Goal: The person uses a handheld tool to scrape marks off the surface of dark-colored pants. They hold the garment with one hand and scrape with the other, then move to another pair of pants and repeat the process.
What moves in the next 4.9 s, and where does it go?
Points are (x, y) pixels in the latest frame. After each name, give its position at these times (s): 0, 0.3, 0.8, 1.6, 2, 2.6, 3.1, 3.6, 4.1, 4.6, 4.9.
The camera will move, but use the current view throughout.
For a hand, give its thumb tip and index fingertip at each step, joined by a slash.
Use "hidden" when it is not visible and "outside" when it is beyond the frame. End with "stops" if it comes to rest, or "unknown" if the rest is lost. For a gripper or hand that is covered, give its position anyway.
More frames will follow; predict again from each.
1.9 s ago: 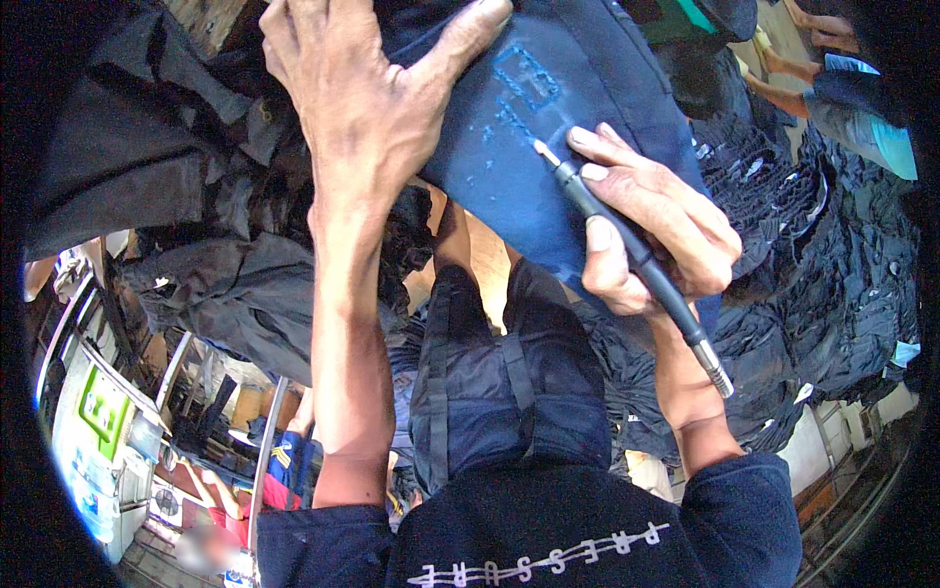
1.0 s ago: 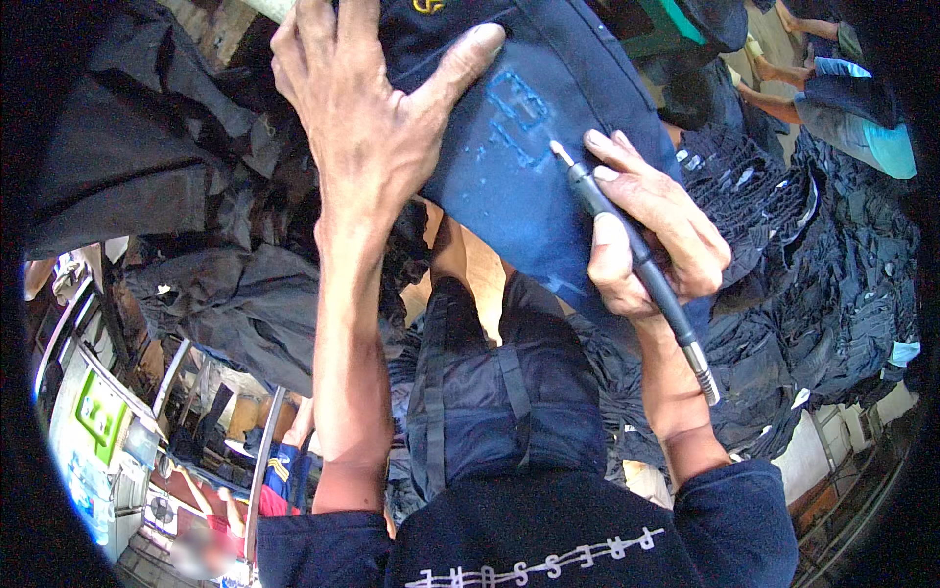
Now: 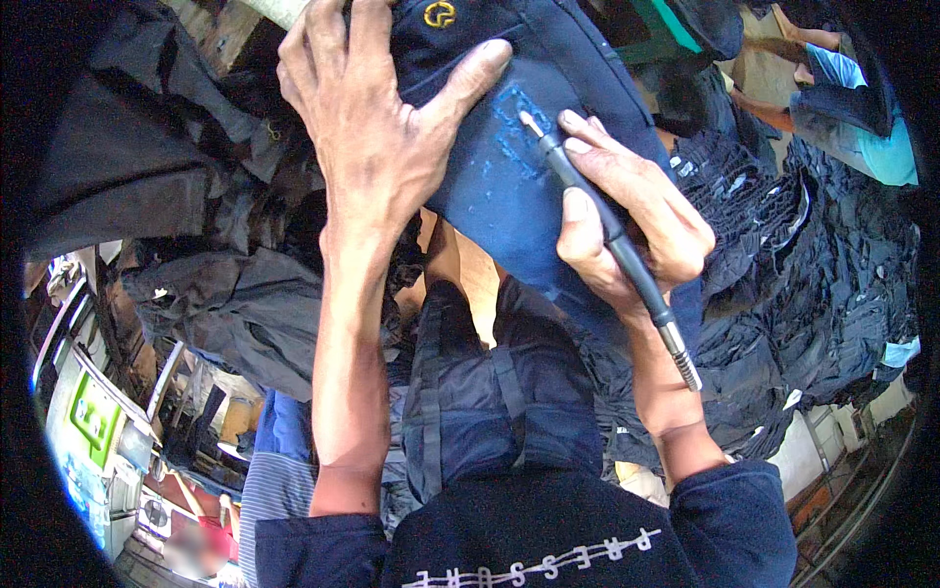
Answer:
black corded rotary tool: (615, 238) (618, 239) (622, 255) (631, 269) (712, 334) (672, 227) (709, 311) (585, 297) (582, 291) (591, 304) (598, 312)
navy blue pants: (538, 185) (541, 186) (538, 186) (544, 188) (574, 187) (529, 130) (530, 168) (538, 123) (546, 129) (548, 149) (549, 159)
left hand: (489, 51)/outside (495, 56)/outside (476, 56)/outside (488, 59)/outside (408, 67)/(288, 9) outside (416, 47)/outside (507, 26)/outside (495, 15)/(404, 16) (493, 16)/(398, 15) (488, 13)/(394, 14)
right hand: (577, 183)/(575, 139) (584, 184)/(580, 140) (588, 205)/(588, 162) (604, 228)/(609, 186) (707, 299)/(705, 256) (640, 172)/(687, 161) (690, 250)/(703, 238) (538, 243)/(534, 213) (533, 234)/(528, 202) (546, 250)/(545, 219) (558, 262)/(557, 231)

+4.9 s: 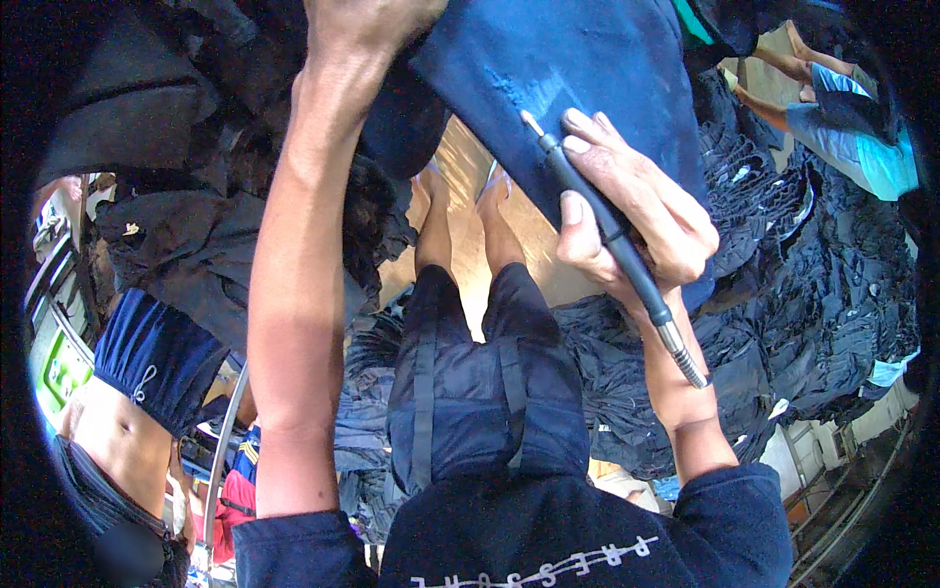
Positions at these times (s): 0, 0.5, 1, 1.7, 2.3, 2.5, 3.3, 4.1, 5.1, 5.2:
black corded rotary tool: (618, 241) (627, 237) (626, 223) (634, 226) (642, 215) (644, 217) (652, 224) (729, 327) (715, 313) (718, 315)
navy blue pants: (566, 81) (562, 82) (559, 78) (556, 79) (555, 78) (555, 78) (551, 86) (569, 93) (530, 79) (528, 78)
right hand: (574, 180)/(575, 141) (587, 174)/(585, 128) (586, 168)/(587, 124) (595, 169)/(599, 121) (589, 165)/(597, 120) (590, 163)/(601, 120) (612, 184)/(613, 134) (740, 282)/(732, 251) (709, 260)/(720, 242) (719, 267)/(723, 245)

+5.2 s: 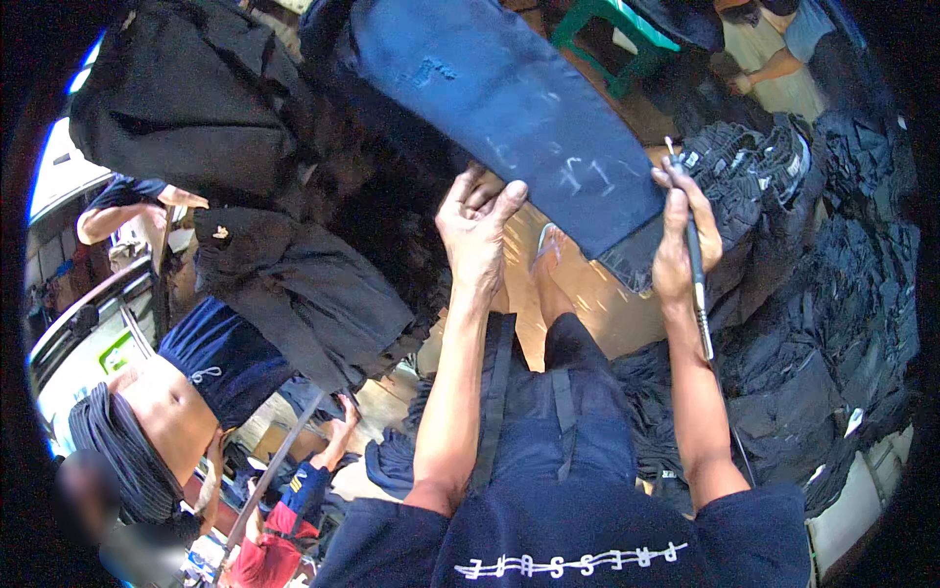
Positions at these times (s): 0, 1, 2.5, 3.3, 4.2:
black corded rotary tool: (692, 240) (678, 210) (710, 339) (881, 250) (617, 211)
navy blue pants: (463, 88) (457, 77) (553, 143) (705, 176) (539, 111)
left hand: (524, 195)/(492, 163) (510, 240)/(482, 215) (409, 73)/(379, 42) (645, 112)/(573, 79) (472, 82)/(472, 62)
right hand: (669, 189)/(668, 170) (666, 143)/(656, 136) (705, 282)/(722, 281) (886, 193)/(899, 199) (556, 190)/(606, 149)

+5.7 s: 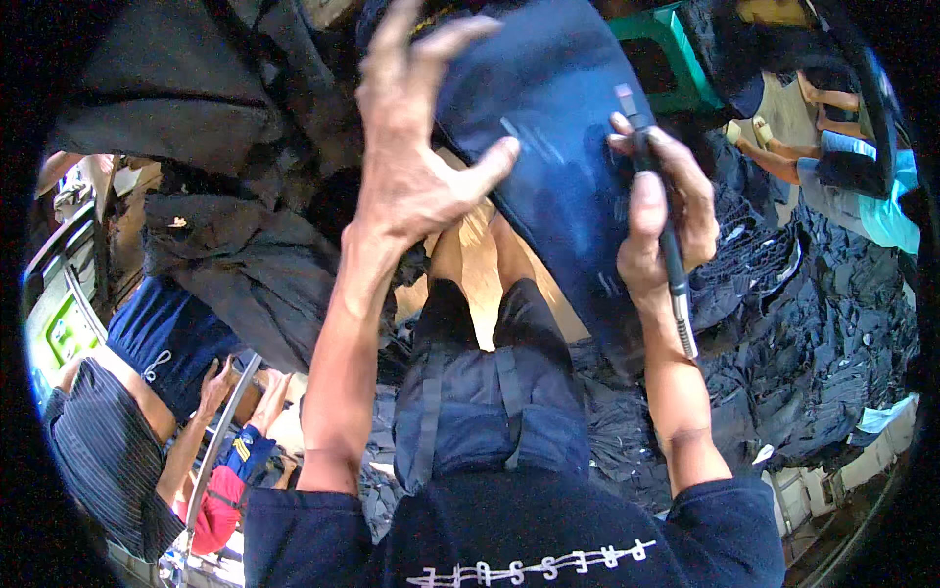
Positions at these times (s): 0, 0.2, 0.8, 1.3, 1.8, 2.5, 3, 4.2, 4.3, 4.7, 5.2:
black corded rotary tool: (661, 218) (678, 227) (593, 218) (590, 214) (597, 222) (607, 217) (612, 228) (619, 236) (621, 239) (623, 252) (647, 332)
navy blue pants: (551, 154) (555, 151) (562, 107) (567, 111) (561, 117) (561, 118) hidden (566, 141) (569, 141) (575, 152) (582, 164)
left hand: (511, 140)/(504, 35) (506, 122)/(503, 33) (505, 139)/(532, 65) stops
right hand: (628, 176)/(638, 135) (650, 172)/(665, 129) (562, 173)/(557, 139) (559, 171)/(554, 136) (561, 181)/(559, 148) (580, 177)/(576, 142) (579, 187)/(579, 153) (591, 193)/(591, 156) (593, 197)/(593, 160) (594, 210)/(599, 177) (632, 296)/(639, 265)

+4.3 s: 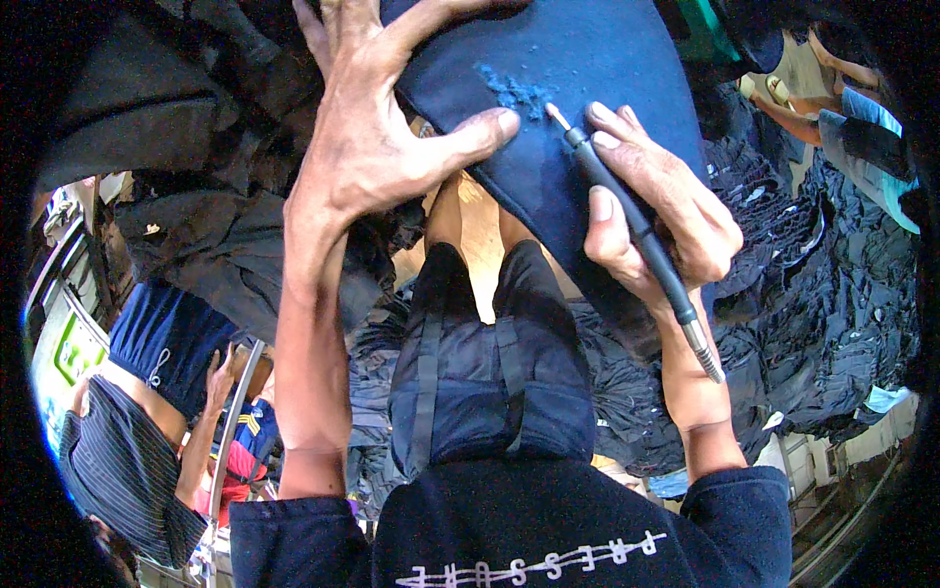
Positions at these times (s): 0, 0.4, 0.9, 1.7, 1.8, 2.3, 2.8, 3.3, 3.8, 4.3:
black corded rotary tool: (643, 234) (645, 248) (667, 335) (675, 279) (673, 257) (668, 242) (666, 234) (659, 241) (650, 247) (670, 237)
navy blue pants: (573, 103) (582, 116) (590, 129) (575, 119) (571, 111) (571, 110) (565, 114) hidden hidden hidden
right hand: (607, 177)/(606, 128) (609, 191)/(615, 151) (652, 294)/(661, 256) (644, 231)/(660, 201) (633, 205)/(647, 172) (624, 181)/(643, 145) (622, 181)/(636, 144) (620, 190)/(630, 153) (628, 190)/(638, 152) (631, 191)/(644, 152)

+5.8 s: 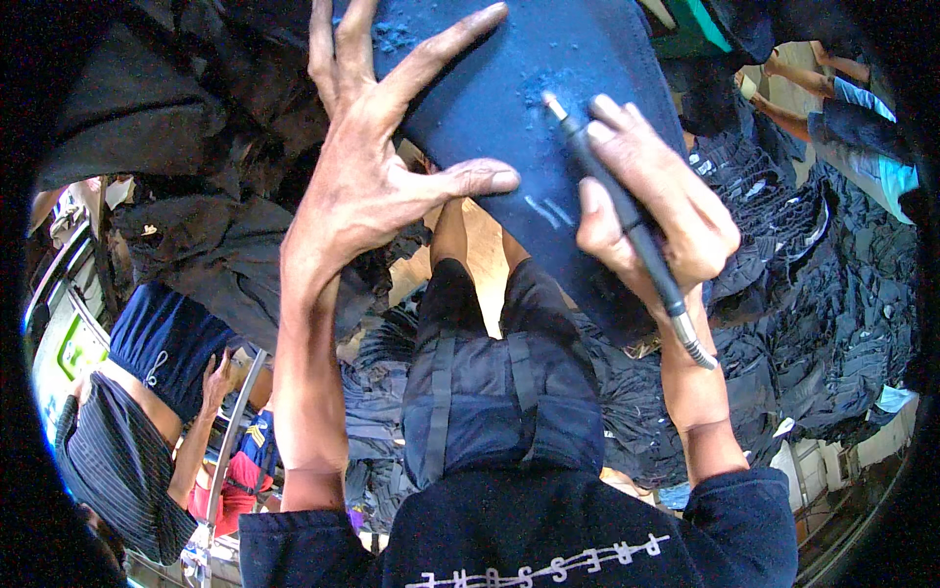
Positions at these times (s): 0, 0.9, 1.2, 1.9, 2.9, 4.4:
black corded rotary tool: (633, 225) (641, 219) (631, 228) (643, 230) (657, 250) (608, 293)
navy blue pants: hidden hidden (520, 104) (525, 104) hidden (550, 112)
right hand: (587, 183)/(584, 141) (596, 177)/(597, 137) (601, 182)/(600, 141) (609, 180)/(611, 142) (629, 201)/(633, 158) (564, 230)/(564, 205)

